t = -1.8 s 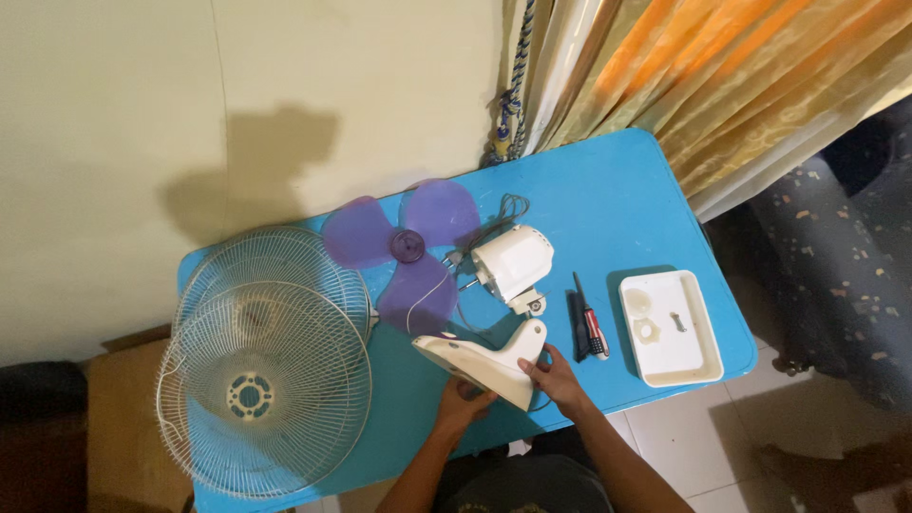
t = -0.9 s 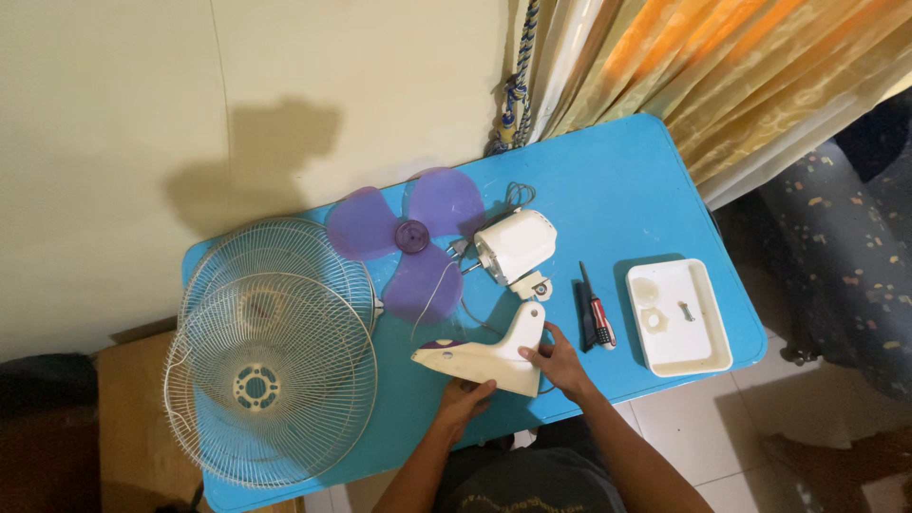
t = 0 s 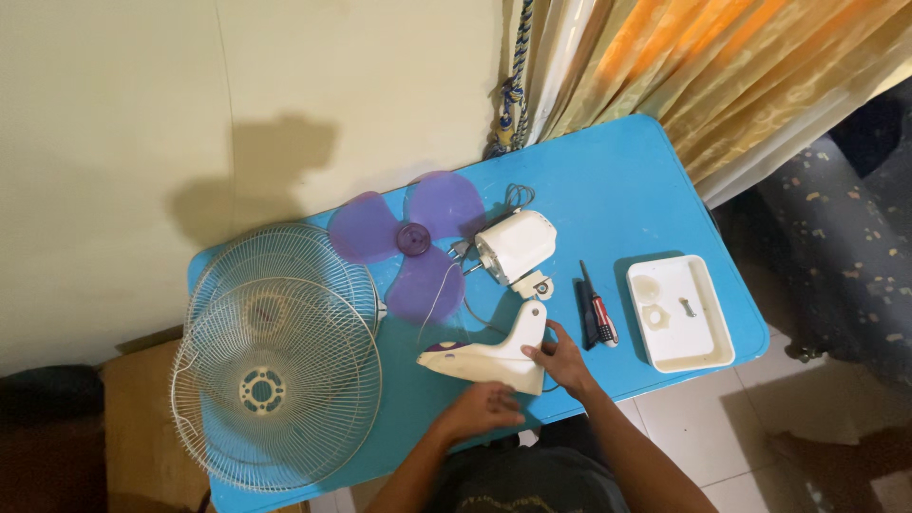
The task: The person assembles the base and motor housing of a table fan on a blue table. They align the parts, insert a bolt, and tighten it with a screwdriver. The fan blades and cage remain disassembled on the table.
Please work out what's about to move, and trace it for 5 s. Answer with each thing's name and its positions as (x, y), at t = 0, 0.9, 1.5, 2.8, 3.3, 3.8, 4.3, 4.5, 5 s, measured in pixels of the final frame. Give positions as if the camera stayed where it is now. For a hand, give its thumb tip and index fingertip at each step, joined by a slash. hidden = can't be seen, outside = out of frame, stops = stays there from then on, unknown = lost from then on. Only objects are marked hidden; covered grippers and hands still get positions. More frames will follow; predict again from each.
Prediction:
cream fan base: (499, 362) (509, 366) (508, 368) (505, 365) (509, 366) (515, 365) stops
white fan motor housing: (516, 249) (516, 249) (516, 249) (517, 244) (522, 240) (539, 238) (540, 236) (543, 232) (548, 231)
left hand: (523, 423)/(518, 393) (532, 333)/(519, 297) (538, 327)/(517, 303) (538, 323)/(519, 300) (537, 318)/(528, 304) (540, 315)/(534, 302) (537, 311)/(533, 301) (535, 310)/(531, 300) (545, 311)/(533, 295)
right hand: (525, 348)/(543, 322) (535, 342)/(545, 318) (535, 339)/(541, 315) (529, 272)/(532, 273) (530, 271)/(528, 275) (539, 272)/(535, 275) (539, 271)/(532, 273) (543, 269)/(535, 271) (551, 267)/(538, 266)

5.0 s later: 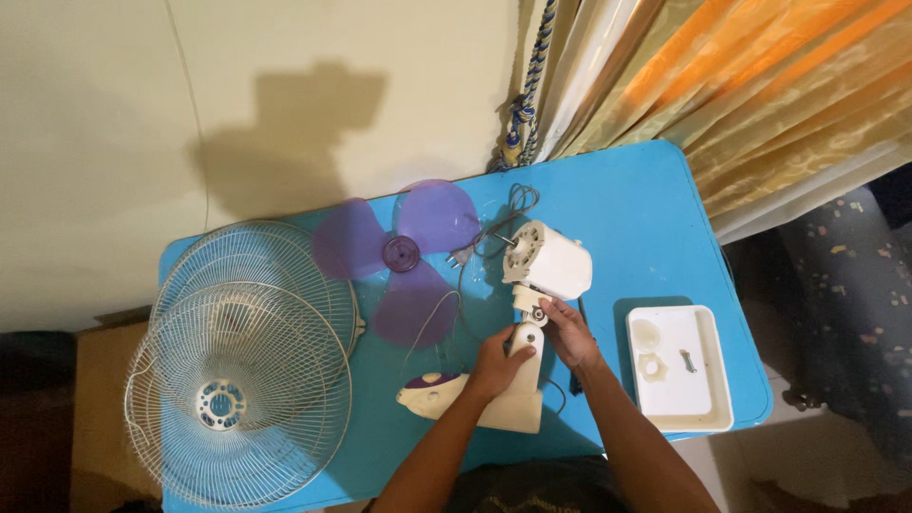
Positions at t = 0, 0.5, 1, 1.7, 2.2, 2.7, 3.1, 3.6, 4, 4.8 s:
white fan motor housing: (547, 264) (550, 268) (551, 269) (544, 277) (540, 276) (541, 275) (545, 274) (551, 277) (549, 281) (546, 283)
left hand: (534, 349)/(524, 328) (537, 351)/(531, 333) (540, 351)/(529, 329) (536, 358)/(534, 346) (534, 348)/(530, 337) (536, 346)/(530, 336) (542, 343)/(533, 336) (543, 341)/(508, 294) (540, 345)/(515, 312) (536, 343)/(515, 316)
right hand: (546, 301)/(533, 297) (548, 308)/(535, 302) (549, 310)/(534, 305) (542, 318)/(533, 316) (536, 317)/(529, 315) (540, 315)/(529, 313) (547, 311)/(533, 309) (553, 317)/(535, 311) stops

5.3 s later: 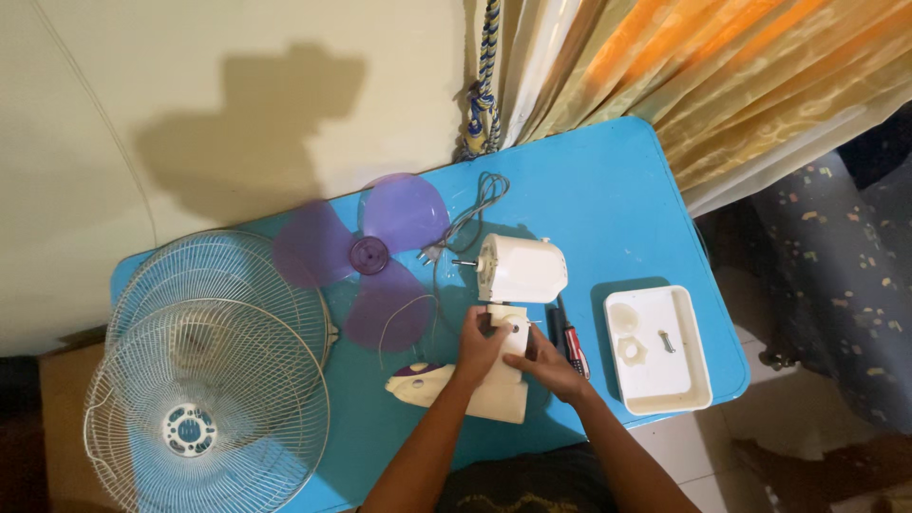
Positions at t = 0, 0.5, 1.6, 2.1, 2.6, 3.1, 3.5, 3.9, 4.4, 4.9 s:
cream fan base: (487, 385) (493, 387) (512, 397) (512, 396) (523, 401) (524, 402) (519, 404) stops
left hand: (509, 326)/(496, 311) (503, 308)/(507, 307) (508, 307)/(508, 293) (507, 305)/(509, 300) stops
right hand: (505, 357)/(509, 320) (507, 356)/(508, 321) (518, 344)/(512, 335) (519, 344)/(514, 330) (520, 345)/(515, 334) (520, 349)/(514, 337) (523, 353)/(517, 334) (523, 353)/(521, 340) (508, 354)/(525, 327) (497, 344)/(548, 317)

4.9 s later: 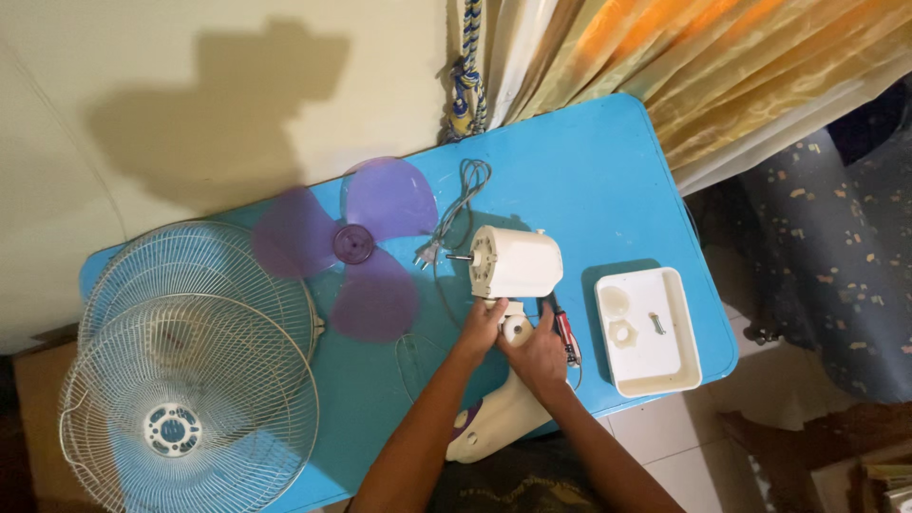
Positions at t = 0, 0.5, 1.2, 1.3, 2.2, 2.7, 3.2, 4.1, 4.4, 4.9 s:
cream fan base: (514, 399) (518, 400) (520, 402) (520, 402) (521, 404) (519, 401) (520, 396) (531, 397) stops
left hand: (504, 299)/(505, 291) (513, 304)/(511, 290) (508, 317)/(507, 303) (509, 317)/(508, 304) (511, 321)/(514, 319) (510, 320)/(511, 309) (513, 316)/(521, 315) (513, 316)/(522, 316) (512, 318)/(517, 317) (503, 318)/(509, 319)
right hand: (495, 335)/(547, 306) (505, 336)/(538, 298) (503, 339)/(537, 307) (504, 340)/(533, 314) (503, 341)/(523, 311) (509, 349)/(550, 307) (523, 345)/(531, 341) (528, 340)/(534, 329) (529, 339)/(534, 330) (522, 339)/(525, 330)

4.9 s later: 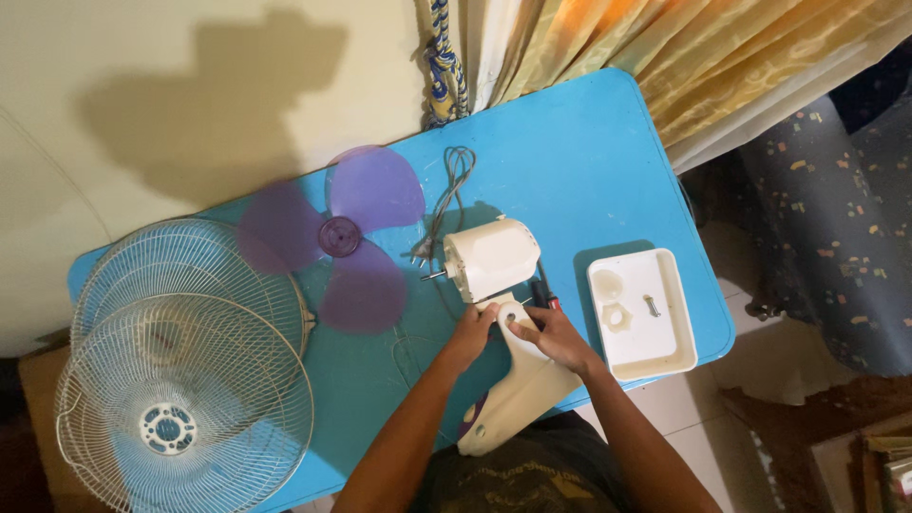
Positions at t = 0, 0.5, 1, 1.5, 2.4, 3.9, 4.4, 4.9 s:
cream fan base: (524, 383) (519, 384) (512, 380) (514, 380) (530, 385) (522, 385) (513, 388) (502, 387)
left hand: (495, 304)/(501, 304) (494, 300)/(503, 299) (495, 300)/(503, 300) (494, 302)/(500, 301) (489, 309)/(493, 303) (493, 310)/(491, 301) (484, 299)/(488, 298) (485, 296)/(483, 291)

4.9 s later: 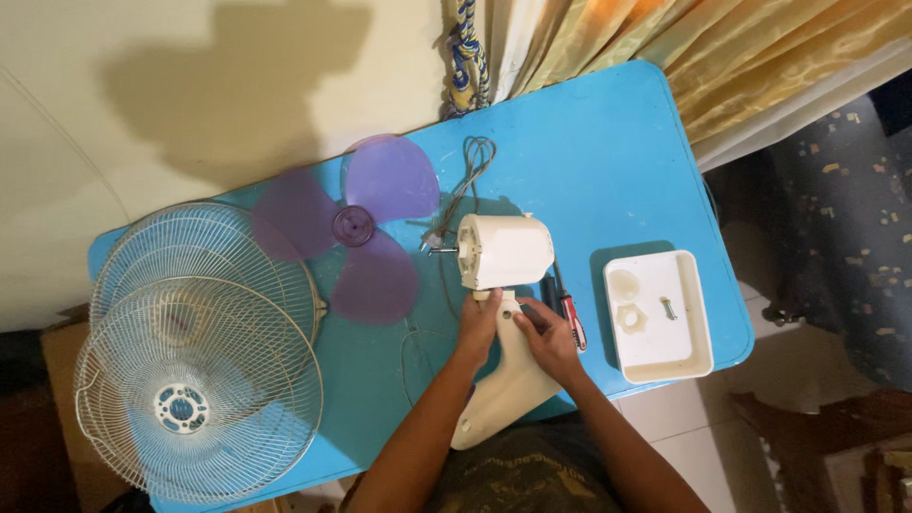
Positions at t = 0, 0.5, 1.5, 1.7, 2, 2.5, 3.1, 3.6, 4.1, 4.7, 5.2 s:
metal bolt: (668, 308) (668, 308) (668, 308) (668, 308) (668, 308) (668, 308) (668, 308) (668, 308) (672, 306) (649, 307) (515, 325)
left hand: (496, 289)/(494, 283) (494, 287)/(490, 276) (491, 286)/(488, 277) (492, 286)/(488, 276) (492, 286)/(490, 277) (495, 287)/(495, 280) (502, 293)/(499, 287) (503, 294)/(501, 290) (503, 295)/(502, 292) (467, 315)/(452, 306) (489, 329)/(471, 285)
right hand: (517, 318)/(515, 301) (514, 318)/(515, 297) (515, 316)/(533, 289) (515, 313)/(534, 287) (512, 313)/(535, 286) (516, 311)/(536, 287) (517, 308)/(534, 291) (665, 303)/(678, 288) (669, 307)/(675, 298) (647, 302)/(649, 289) (527, 317)/(528, 289)

